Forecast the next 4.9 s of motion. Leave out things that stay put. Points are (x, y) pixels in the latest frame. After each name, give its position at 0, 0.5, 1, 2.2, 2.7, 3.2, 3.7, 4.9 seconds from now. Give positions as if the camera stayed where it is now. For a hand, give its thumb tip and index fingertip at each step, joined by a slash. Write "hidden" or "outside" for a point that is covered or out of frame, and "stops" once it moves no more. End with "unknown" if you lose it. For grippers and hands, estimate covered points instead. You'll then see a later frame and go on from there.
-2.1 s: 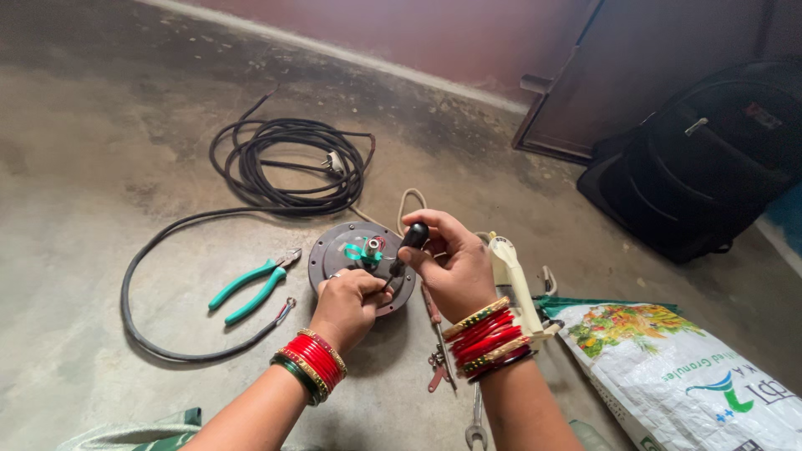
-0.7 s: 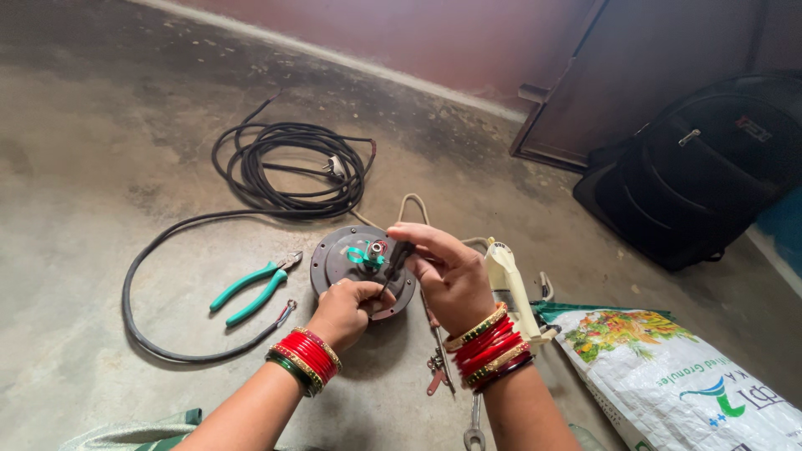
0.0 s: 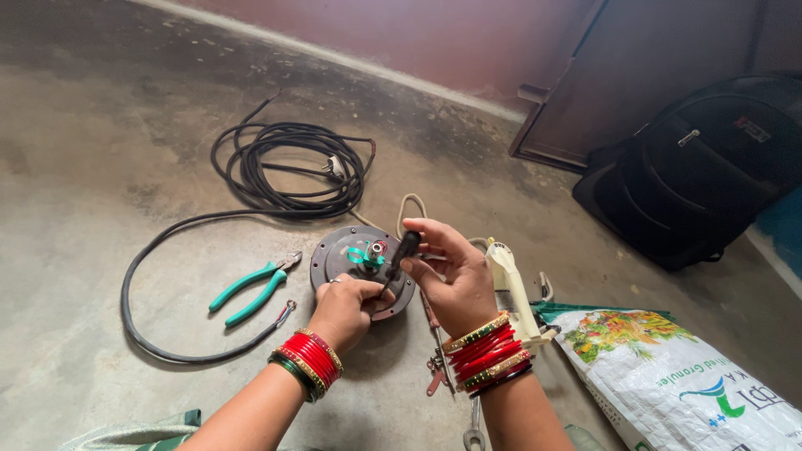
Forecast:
black-handled screwdriver: (393, 271) (407, 276) (403, 273) (384, 260) (355, 251) stops
left hand: (376, 303)/(387, 298) (340, 323)/(341, 291) (337, 323)/(347, 277) (363, 239)/(371, 196) (358, 221)/(350, 199) (362, 224)/(349, 194) (343, 222)/(345, 184) (346, 222)/(359, 184)
right hand: (404, 264)/(407, 224) (411, 246)/(420, 230) (409, 251)/(416, 228) (361, 245)/(406, 218) (370, 279)/(378, 238) (380, 341)/(382, 269) (389, 331)/(379, 272) (383, 331)/(384, 278)

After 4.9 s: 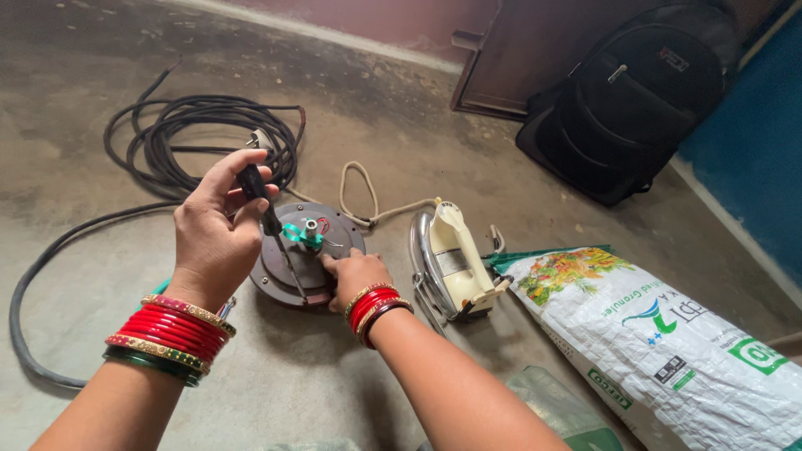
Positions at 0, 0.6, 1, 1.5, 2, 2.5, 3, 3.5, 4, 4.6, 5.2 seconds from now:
black-handled screwdriver: (272, 227) (269, 227) (278, 229) (277, 231) (277, 231) (262, 225) (234, 221) (244, 221) (236, 221) (234, 226) (229, 221)
left hand: (257, 202)/(264, 157) (264, 202)/(258, 159) (276, 210)/(279, 167) (272, 207)/(273, 167) (275, 207)/(277, 167) (262, 198)/(265, 158) (233, 192)/(217, 143) (243, 195)/(229, 160) (241, 185)/(221, 148) (236, 187)/(213, 160) (222, 185)/(207, 151)
right hand: (330, 310)/(325, 255) (331, 303)/(335, 253) (318, 236)/(307, 219) (299, 231)/(319, 230) (361, 251)/(368, 251) (355, 270)/(353, 277) (302, 308)/(348, 242) (303, 323)/(356, 242) stops

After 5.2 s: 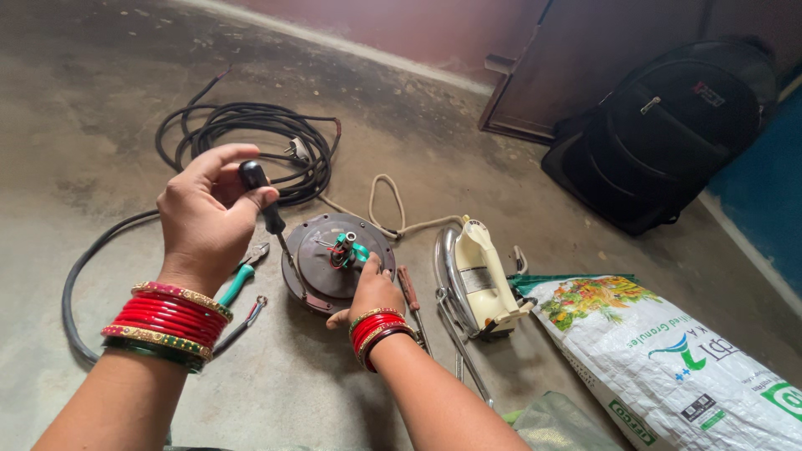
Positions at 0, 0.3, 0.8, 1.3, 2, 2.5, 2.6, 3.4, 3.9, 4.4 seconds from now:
black-handled screwdriver: (274, 224) (277, 228) (286, 231) (291, 234) (282, 231) (284, 229) (283, 227) (286, 228) (281, 226) (276, 231)
left hand: (272, 191)/(261, 158) (280, 191)/(265, 167) (289, 194)/(282, 162) (294, 202)/(293, 168) (287, 199)/(276, 163) (291, 199)/(280, 164) (281, 196)/(279, 160) (290, 197)/(277, 165) (288, 195)/(273, 158) (281, 190)/(271, 169)

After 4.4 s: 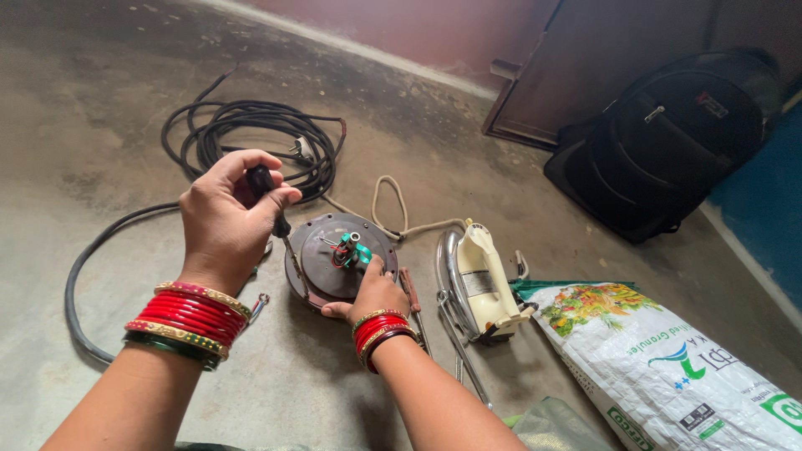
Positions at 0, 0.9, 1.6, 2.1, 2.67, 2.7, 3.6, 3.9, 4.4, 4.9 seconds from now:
left hand: (288, 187)/(279, 165) (278, 189)/(272, 155) (290, 192)/(276, 159) (302, 201)/(288, 164) (292, 193)/(283, 160) (289, 193)/(282, 159) (303, 199)/(292, 164) (297, 192)/(294, 156) (296, 194)/(293, 158) (298, 194)/(285, 161)

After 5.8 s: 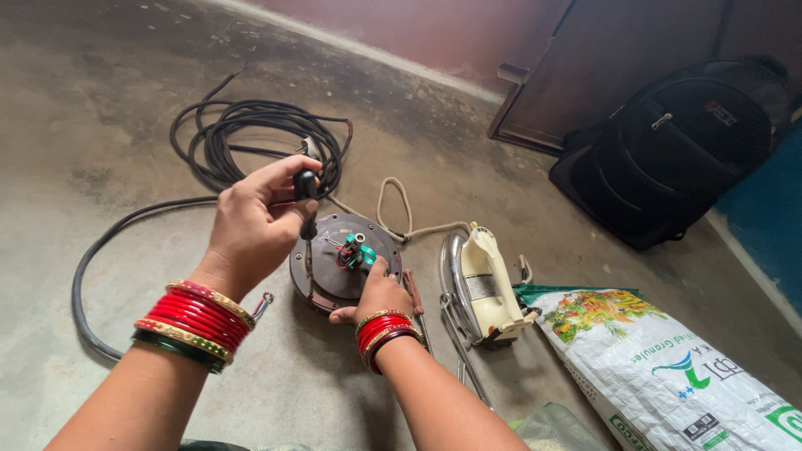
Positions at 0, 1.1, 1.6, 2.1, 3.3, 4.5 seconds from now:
black-handled screwdriver: (308, 229) (300, 225) (297, 227) (293, 226) (305, 233) (303, 232)
left hand: (314, 203)/(317, 168) (308, 195)/(302, 164) (293, 193)/(298, 157) (287, 197)/(294, 159) (307, 201)/(312, 168) (319, 205)/(313, 174)

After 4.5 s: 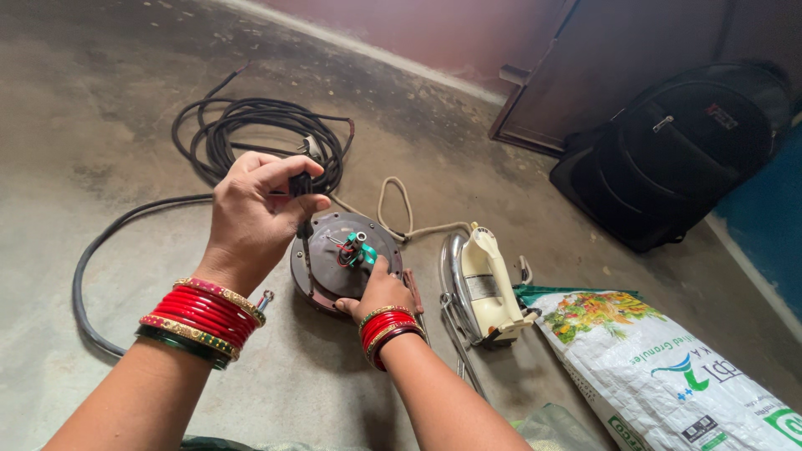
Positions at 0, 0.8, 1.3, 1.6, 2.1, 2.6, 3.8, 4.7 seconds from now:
black-handled screwdriver: (306, 229) (304, 230) (304, 235) (301, 233) (302, 229) (300, 229) (315, 247) (321, 254)
round grey fan motor: (346, 262) (347, 265) (347, 265) (347, 264) (348, 264) (347, 263) (343, 268) (328, 256)
left hand: (322, 203)/(316, 171) (304, 199)/(317, 170) (322, 199)/(323, 188) (321, 193)/(306, 178) (302, 195)/(312, 171) (303, 198)/(308, 170) (367, 220)/(325, 231) (328, 222)/(313, 232)
right hand: (337, 305)/(385, 267) (338, 306)/(384, 267) (338, 306)/(384, 268) (338, 306)/(385, 268) (338, 306)/(385, 269) (337, 305)/(385, 267) (342, 313)/(381, 258) (361, 297)/(362, 252)

